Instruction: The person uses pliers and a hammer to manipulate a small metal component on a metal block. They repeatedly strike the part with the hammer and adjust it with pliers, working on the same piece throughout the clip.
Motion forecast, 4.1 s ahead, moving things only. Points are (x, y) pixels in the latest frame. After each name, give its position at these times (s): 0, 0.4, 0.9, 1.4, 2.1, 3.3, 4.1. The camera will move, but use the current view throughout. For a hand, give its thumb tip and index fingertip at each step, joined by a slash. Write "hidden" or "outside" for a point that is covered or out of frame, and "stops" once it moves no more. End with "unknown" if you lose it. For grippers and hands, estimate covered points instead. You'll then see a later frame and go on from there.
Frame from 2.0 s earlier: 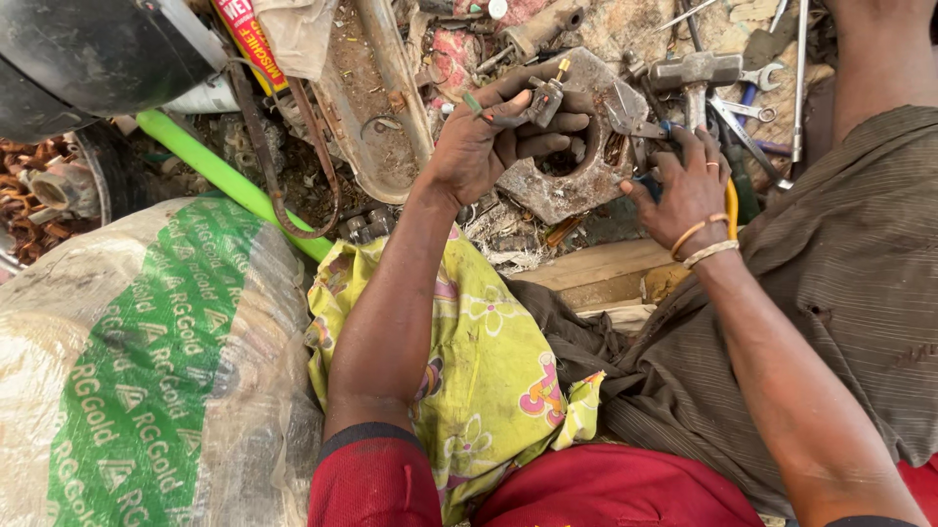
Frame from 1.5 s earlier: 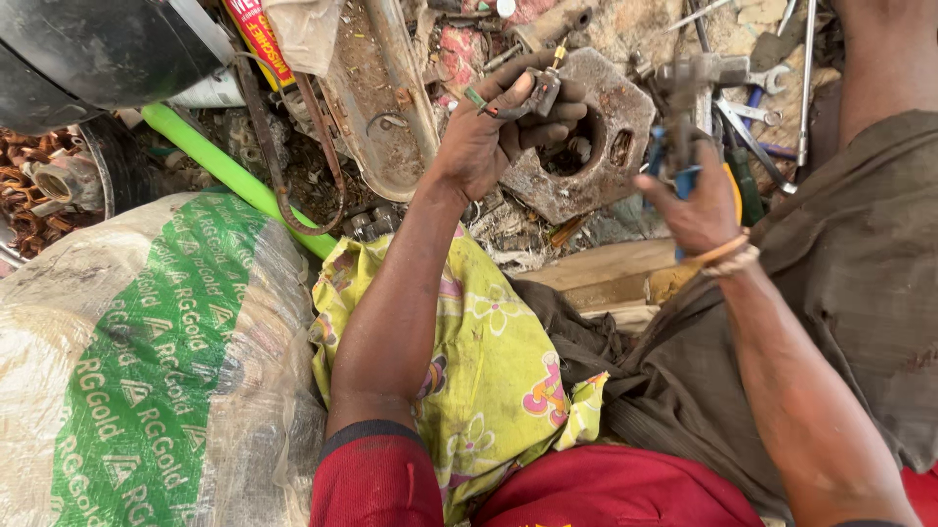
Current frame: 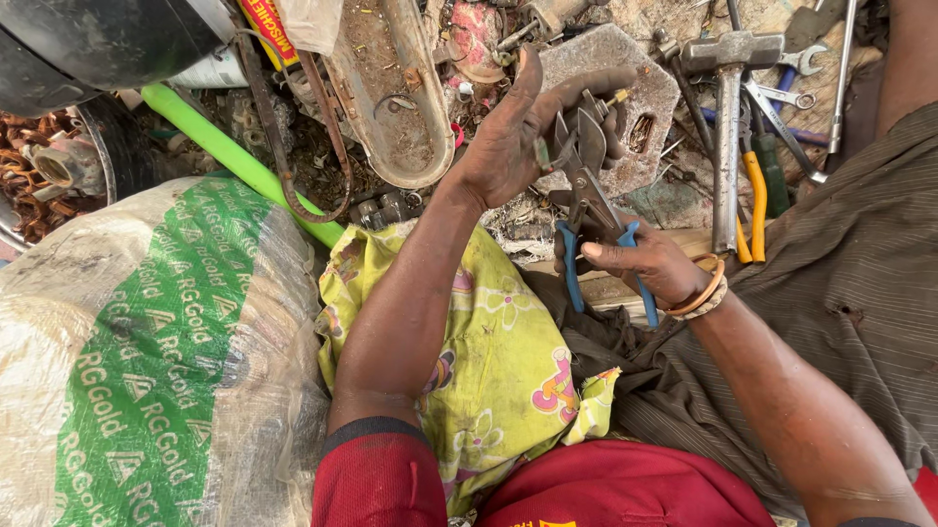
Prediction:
small metal component with brass tip: (595, 111) (594, 128) (603, 123) (606, 115) (607, 118) (477, 86) (502, 80)
blue-handled metal snips: (594, 208) (595, 212) (585, 228) (596, 223) (583, 238) (647, 169) (720, 170)
left hand: (517, 66)/(625, 76) (539, 71)/(636, 102) (579, 134)/(629, 118) (560, 99)/(628, 120) (568, 90)/(618, 143) (448, 48)/(481, 62) (493, 43)/(509, 37)
right hand: (588, 248)/(573, 223) (594, 250)/(560, 233) (568, 266)/(549, 254) (606, 261)/(551, 248) (564, 276)/(538, 255) (628, 244)/(646, 196) outside

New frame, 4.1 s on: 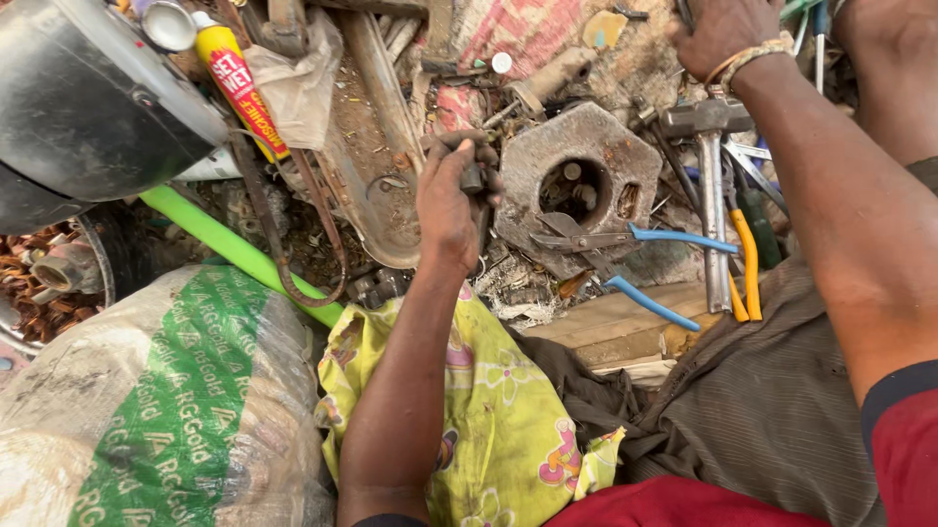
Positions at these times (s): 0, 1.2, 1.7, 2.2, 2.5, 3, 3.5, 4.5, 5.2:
small metal component with brass tip: (472, 176) hidden hidden (785, 390) (844, 406) (789, 338) (504, 177) (511, 178) (514, 176)
steel hammer: (711, 173) (711, 173) (711, 173) (711, 173) (711, 173) (711, 173) (711, 173) (711, 121) (654, 169)
left hand: (460, 144)/(475, 138) (441, 262)/(432, 217) (513, 277)/(521, 239) (787, 422)/(799, 400) (822, 417)/(835, 393) (791, 385)/(770, 305) (525, 174)/(505, 139) (516, 194)/(503, 174) (525, 195)/(505, 178)
right hand: (674, 21)/(683, 1) outside (617, 413)/(613, 390) (766, 396)/(800, 351) (818, 414)/(888, 391) (819, 377)/(801, 338) (662, 257)/(690, 177) (694, 174)/(724, 145) (656, 231)/(666, 182)

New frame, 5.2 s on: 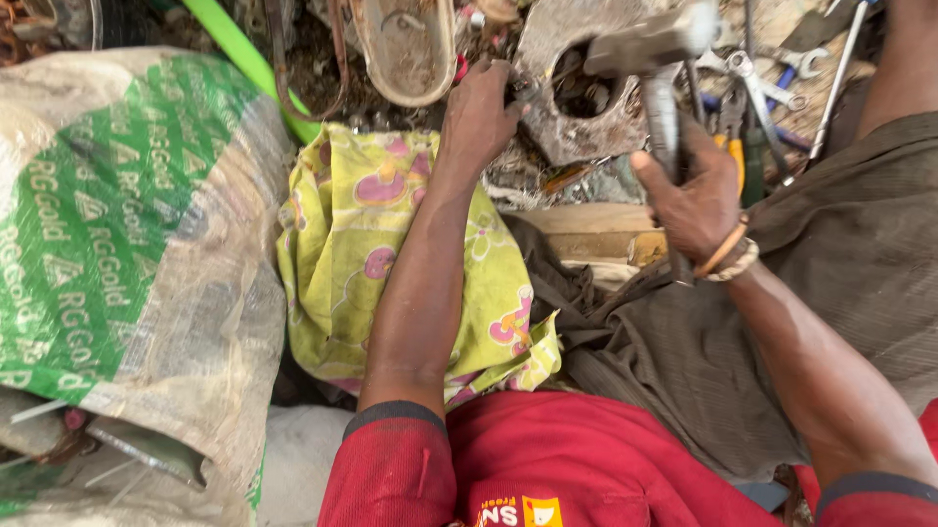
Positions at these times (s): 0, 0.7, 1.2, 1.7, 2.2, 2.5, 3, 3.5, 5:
small metal component with brass tip: (519, 85) (515, 93) (518, 123) (513, 126) (512, 108) stops
steel hammer: (658, 95) (632, 109) (593, 129) (603, 121) (597, 111) (573, 110) (574, 124) (568, 125) (609, 87)
left hand: (525, 108)/(509, 85) (517, 109)/(509, 87) (518, 138)/(502, 127) (520, 125)/(505, 131) (515, 121)/(497, 108) (516, 122)/(500, 113) (519, 120)/(499, 115) (515, 121)/(502, 109) (521, 117)/(505, 102)
right hand: (642, 163)/(666, 119) (616, 172)/(644, 125) (588, 184)/(614, 131) (585, 171)/(612, 115) (585, 171)/(614, 116) (570, 164)/(593, 112) (578, 168)/(600, 113) (575, 169)/(594, 116) (599, 141)/(628, 92)

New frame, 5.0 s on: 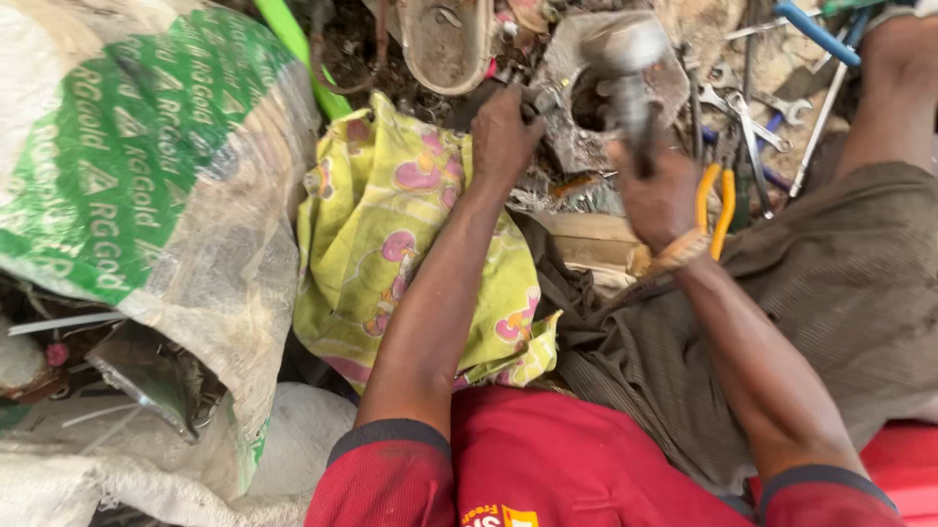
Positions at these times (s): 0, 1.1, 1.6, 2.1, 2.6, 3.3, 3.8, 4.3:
small metal component with brass tip: (539, 102) (546, 83) (547, 86) stops
steel hammer: (632, 91) (668, 92) (712, 61) (659, 93) (716, 72) (644, 110) (632, 102) (625, 93)
right hand: (621, 139)/(654, 95) (648, 140)/(672, 118) (678, 123)/(695, 106) (634, 139)/(663, 123) (664, 152)/(695, 135) (629, 160)/(637, 166) (618, 156)/(635, 144) (608, 154)/(627, 137)

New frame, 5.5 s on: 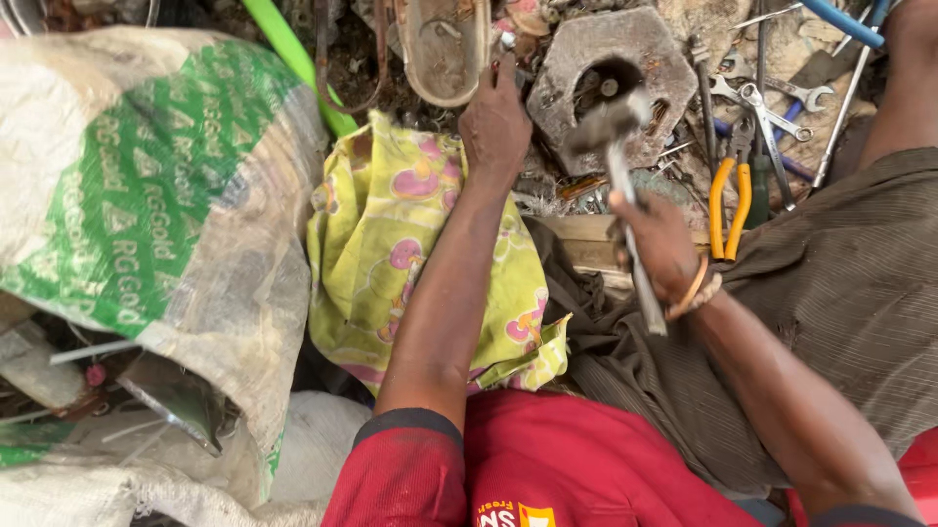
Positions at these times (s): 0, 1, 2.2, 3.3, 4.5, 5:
small metal component with brass tip: (503, 56) (484, 73) (749, 221) (772, 258) (772, 208) (734, 208)
steel hammer: (617, 168) (619, 184) (608, 219) stops
small cylindrical metal cap: hidden hidden (674, 227) (707, 265) (634, 205) hidden
left hand: (516, 88)/(509, 46) (478, 53)/(494, 65) (734, 221)/(744, 192) (765, 272)/(759, 238) (617, 170)/(654, 163) (651, 205)/(669, 144)
right hand: (610, 191)/(605, 202) (601, 210)/(603, 214) (726, 248)/(761, 196) (779, 260)/(785, 245) (802, 214)/(792, 199) (766, 211)/(754, 193)

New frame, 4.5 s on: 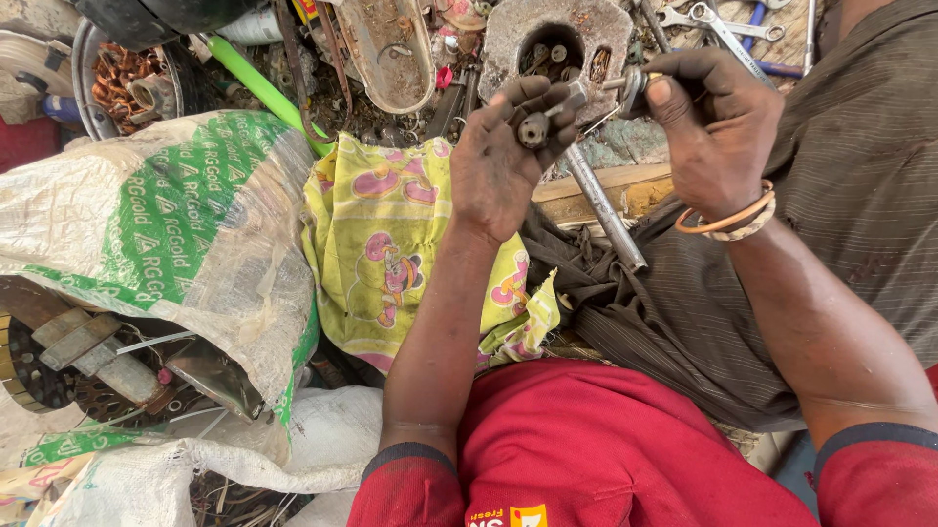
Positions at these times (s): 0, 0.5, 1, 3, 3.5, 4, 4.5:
small metal component with brass tip: (632, 89) (608, 102) (600, 103) (555, 109) (437, 107) (524, 80) (531, 77)
yellow-handled pliers: (703, 73) (703, 73) (703, 73) (703, 73) (696, 118) (679, 86) (597, 113)
left hand: (504, 107)/(537, 91) (552, 127)/(537, 71) (577, 111)/(581, 86) (552, 121)/(549, 84) (454, 93)/(454, 93) (536, 103)/(523, 57) (556, 97)/(525, 45)
right hand: (653, 83)/(649, 75) (630, 93)/(625, 83) (618, 98)/(618, 90) (599, 105)/(598, 93) (705, 95)/(742, 80) (661, 85)/(658, 76) (607, 162)/(601, 99)

